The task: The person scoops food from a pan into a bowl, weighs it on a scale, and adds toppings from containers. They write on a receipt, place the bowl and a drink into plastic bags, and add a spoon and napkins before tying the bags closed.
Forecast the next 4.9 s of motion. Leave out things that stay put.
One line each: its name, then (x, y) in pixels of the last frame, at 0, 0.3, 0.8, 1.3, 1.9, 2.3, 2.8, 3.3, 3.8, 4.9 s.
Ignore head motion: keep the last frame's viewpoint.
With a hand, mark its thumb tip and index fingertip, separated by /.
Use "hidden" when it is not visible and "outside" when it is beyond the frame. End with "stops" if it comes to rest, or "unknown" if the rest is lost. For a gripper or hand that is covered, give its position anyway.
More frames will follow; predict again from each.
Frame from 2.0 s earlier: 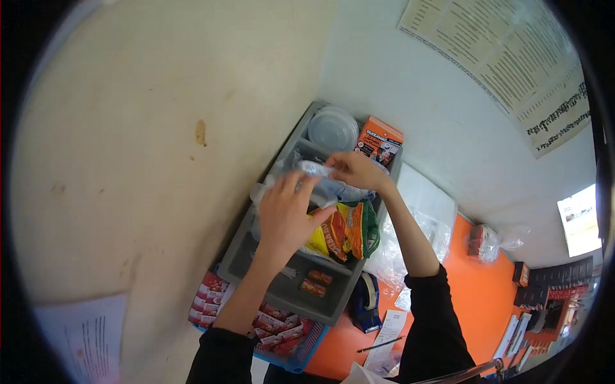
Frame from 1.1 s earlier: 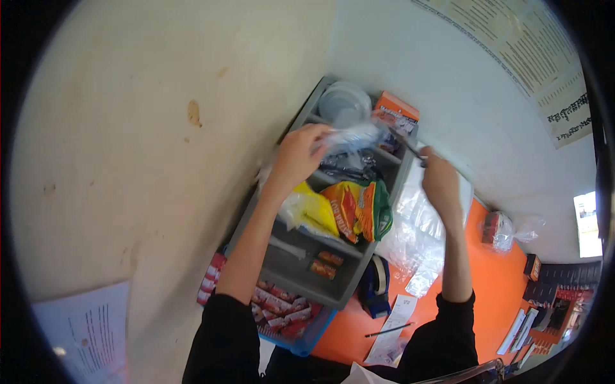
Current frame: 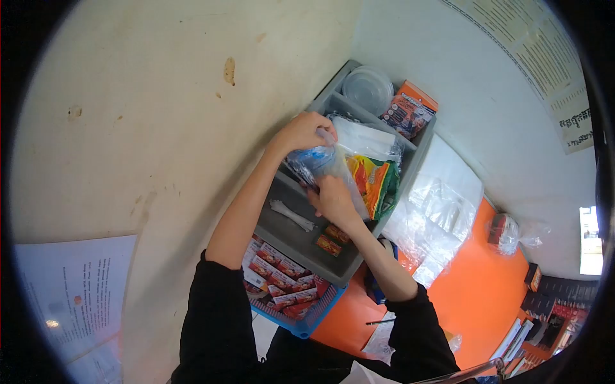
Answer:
clear plastic bag with food bowl: (391, 343) (391, 343) (391, 343) (391, 343) (391, 343) (413, 362) (403, 350) (412, 351) (405, 354) (410, 347)
black plastic spoon: (306, 180) (323, 179) (365, 180) (430, 181) outside outside outside outside outside (432, 360)
wrapped black straw: hidden hidden hidden (427, 169) (487, 356) outside outside outside outside (425, 371)
clear and blue plastic supply bag: (322, 163) (318, 155) (312, 159) (335, 192) (328, 190) stops
left hand: (324, 144)/(332, 138) (328, 148)/(335, 143) (315, 148)/(331, 147) (326, 165)/(337, 142) outside/(400, 381) outside outside outside outside outside
right hand: (312, 191)/(315, 191) (309, 171)/(314, 172) (306, 189)/(319, 194) (401, 218)/(401, 199) outside/(460, 375) outside outside outside outside (435, 327)/(441, 317)

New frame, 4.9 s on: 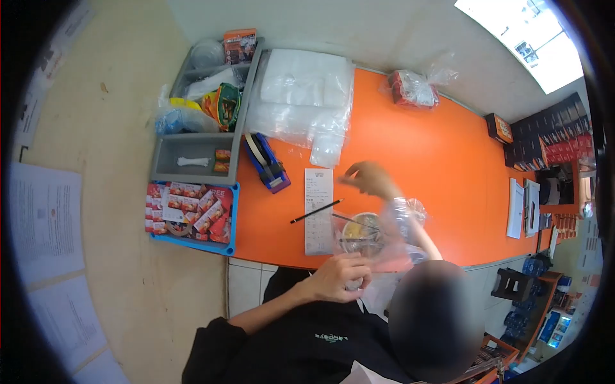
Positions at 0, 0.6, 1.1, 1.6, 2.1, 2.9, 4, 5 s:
clear plastic bag with food bowl: (370, 240) (361, 252) (372, 249) (356, 261) (357, 254) (385, 252) (359, 229) (312, 277)
paper receipt: (318, 211) (464, 196) (356, 241) (357, 282) (364, 270) hidden hidden (299, 281)
black plastic spoon: (356, 222) hidden hidden (358, 253) hidden hidden hidden hidden
left hand: (361, 295)/(363, 283) (370, 284)/(361, 266) (336, 268)/(342, 245) (365, 322)/(375, 318) (357, 274)/(352, 264) (368, 271)/(367, 256) (383, 264)/(391, 247) (334, 310)/(316, 291)
right hand: (343, 186)/(354, 178) (445, 187)/(446, 175) (349, 272)/(347, 258) (361, 311)/(355, 303) (370, 233)/(374, 234) (432, 275)/(441, 257) (362, 249)/(389, 200) (320, 283)/(333, 272)

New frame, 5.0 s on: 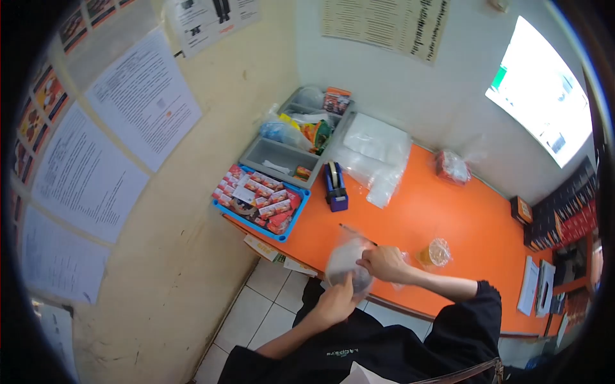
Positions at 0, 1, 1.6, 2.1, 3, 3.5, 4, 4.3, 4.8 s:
clear plastic bag with food bowl: (350, 267) (328, 239) (334, 241) (347, 232) (344, 228) stops
paper receipt: (344, 257) hidden hidden hidden (356, 246) (357, 239) stops
bundle of white zip ties: (276, 167) (271, 167) (277, 159) (292, 172) stops
single white zip tie: hidden hidden (273, 133) (353, 244) (341, 246) (349, 235) (348, 234) (348, 234) (349, 240)
left hand: (362, 295)/(353, 273) (336, 239)/(337, 234) (348, 241)/(349, 233) (347, 238)/(341, 239) (343, 241)/(343, 234) (346, 237)/(346, 235) (346, 237)/(345, 235) (345, 239)/(344, 235) (348, 241)/(348, 231)
right hand: (358, 266)/(369, 265) (264, 159)/(268, 157) (276, 132)/(277, 130) (361, 246)/(364, 245) (337, 248)/(343, 250) (355, 239)/(352, 238) (353, 238)/(352, 236) (355, 238)/(352, 236) (354, 241)/(354, 242)

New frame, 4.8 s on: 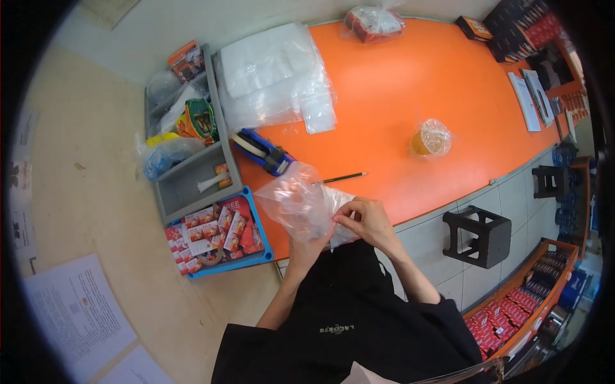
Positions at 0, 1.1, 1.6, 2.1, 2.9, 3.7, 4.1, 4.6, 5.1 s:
clear plastic bag with food bowl: (309, 204) (352, 187) stops
drink cup in clear plastic bag: (431, 139) (438, 136) (441, 141) (483, 224) (310, 218) (289, 230) (290, 232) (300, 236) (290, 242)
paper receipt: (335, 200) (364, 172) (364, 172) (364, 172) hidden hidden hidden hidden hidden
bundle of white zip ties: (212, 181) (212, 181) (212, 181) (212, 181) (212, 181) (199, 187) (191, 194) (194, 192) (177, 207)
left hand: (333, 223)/(323, 210) (427, 122)/(418, 118) (431, 129)/(427, 126) (481, 214)/(464, 190) (364, 210)/(327, 202) (324, 230)/(301, 205) (313, 230)/(306, 206) (319, 232)/(307, 212) (302, 229)/(294, 217)
right hand: (339, 217)/(340, 214) (461, 136)/(460, 136) (458, 140)/(454, 128) (487, 222)/(477, 226) (354, 220)/(341, 211) (217, 173)/(218, 169) (232, 155)/(230, 150) (187, 187)/(188, 181) (161, 188)/(158, 186)

